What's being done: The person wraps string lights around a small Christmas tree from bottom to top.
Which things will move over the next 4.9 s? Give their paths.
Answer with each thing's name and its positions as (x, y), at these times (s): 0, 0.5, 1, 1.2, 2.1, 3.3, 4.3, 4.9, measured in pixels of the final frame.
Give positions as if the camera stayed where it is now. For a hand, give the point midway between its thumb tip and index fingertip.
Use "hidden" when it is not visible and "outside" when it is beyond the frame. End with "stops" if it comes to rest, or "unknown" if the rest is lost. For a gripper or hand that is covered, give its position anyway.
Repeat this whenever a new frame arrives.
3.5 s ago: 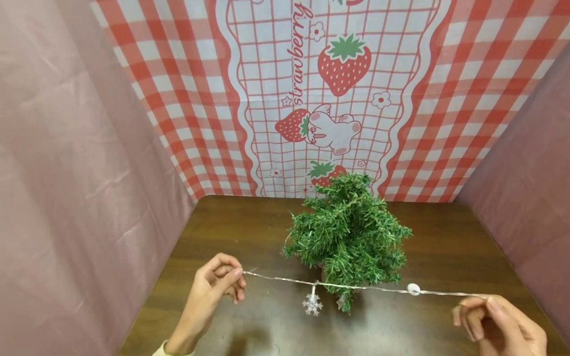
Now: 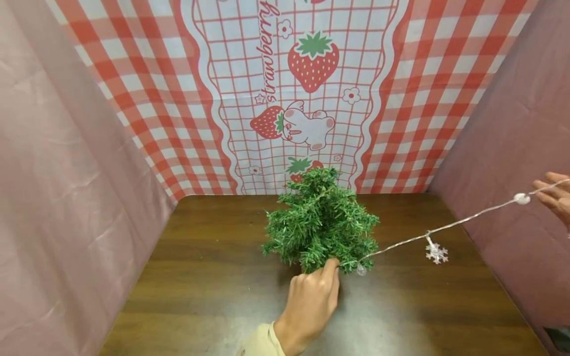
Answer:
white string lights with snowflakes and balls: (429, 234) (427, 230) (411, 206) (403, 203) (388, 207) (368, 190) (336, 163) (337, 160)
left hand: (344, 267) (346, 267) (342, 269) (341, 274) (260, 214) (305, 151) (329, 148) (312, 137)

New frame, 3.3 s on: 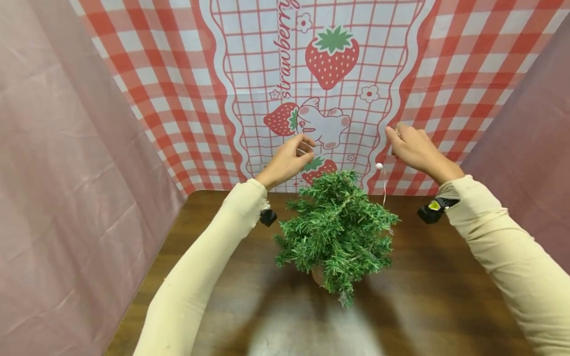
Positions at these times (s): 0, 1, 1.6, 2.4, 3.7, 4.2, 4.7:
white string lights with snowflakes and balls: (385, 193) (353, 164) (354, 161) (310, 184) (295, 184) (267, 198) (255, 199)
left hand: (321, 150) (346, 149) (329, 137) (305, 137) (261, 147) (238, 158) (208, 179)
right hand: (392, 137) (346, 155) (369, 168) (375, 200) (369, 211) (376, 218) (376, 217)

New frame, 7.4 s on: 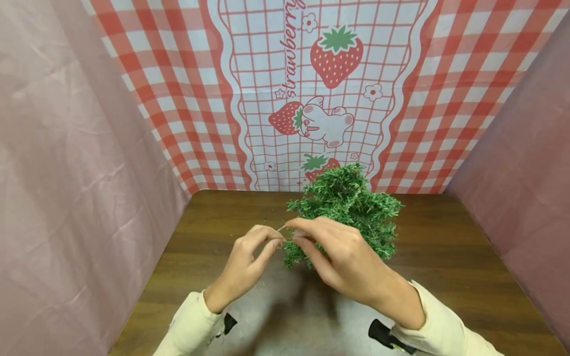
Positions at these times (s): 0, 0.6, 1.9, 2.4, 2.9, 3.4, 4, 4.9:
white string lights with snowflakes and balls: (285, 231) (274, 215) (340, 240) (307, 233) (319, 209) (349, 213) (364, 230) (374, 267)
left hand: (287, 240) (269, 201) (316, 234) (288, 206) (296, 189) (319, 207) (330, 225) (350, 278)
right hand: (295, 233) (298, 240) (404, 253) (340, 263) (365, 235) (430, 222) (445, 237) (454, 239)

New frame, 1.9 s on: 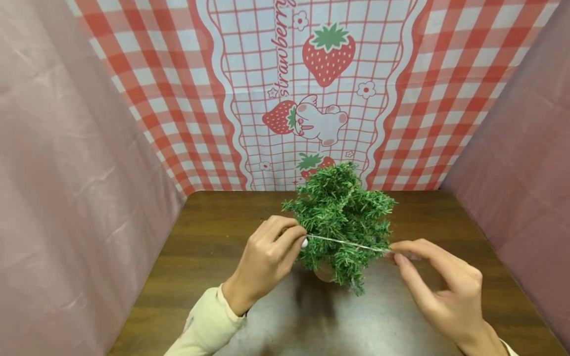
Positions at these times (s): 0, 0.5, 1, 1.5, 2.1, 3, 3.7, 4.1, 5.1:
white string lights with snowflakes and balls: (334, 240) (300, 233) (312, 209) (342, 212) (358, 229) (368, 266) (385, 241) (377, 221) (384, 196)
left hand: (310, 234) (282, 207) (290, 189) (312, 207) (323, 225) (345, 278) (368, 266) (364, 267) (300, 155)
right hand: (398, 252) (333, 263) (358, 235) (423, 221) (438, 235) (448, 237) (466, 218) (474, 202) (433, 166)

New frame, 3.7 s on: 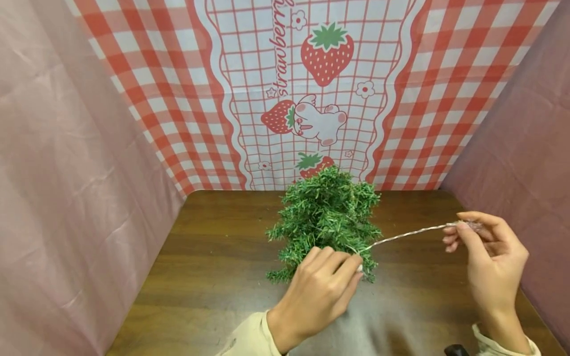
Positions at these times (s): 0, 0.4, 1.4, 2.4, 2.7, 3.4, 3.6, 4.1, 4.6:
white string lights with snowflakes and balls: (383, 241) (375, 221) (382, 196) (340, 161) (325, 162) (311, 160) (299, 166) (279, 172) (259, 176)
left hand: (365, 266) (362, 268) (298, 155) (315, 158) (323, 156) (316, 164) (305, 161) (281, 163) (273, 171)
right hand: (465, 219) (473, 202) (432, 166) (350, 144) (334, 146) (324, 152) (330, 157) (343, 166) (341, 148)

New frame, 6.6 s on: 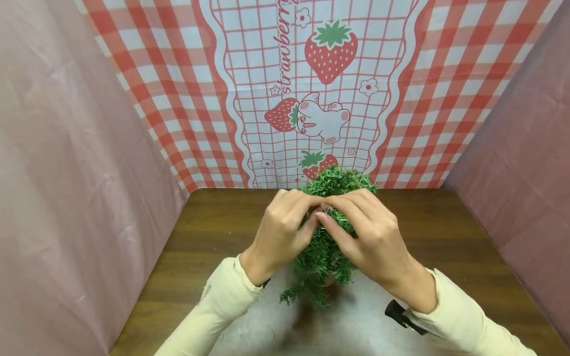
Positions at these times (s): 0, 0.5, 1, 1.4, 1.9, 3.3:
white string lights with snowflakes and balls: (325, 209) (328, 206) (324, 210) (338, 197) (348, 190) (352, 199)
small green Christmas tree: (324, 239) (325, 238) (327, 242) (321, 242) (322, 246) (335, 252)
left hand: (327, 205) (329, 175) (333, 182) (326, 185) (329, 191) (352, 190)
right hand: (325, 208) (339, 203) (336, 206) (347, 189) (368, 170) (364, 158)

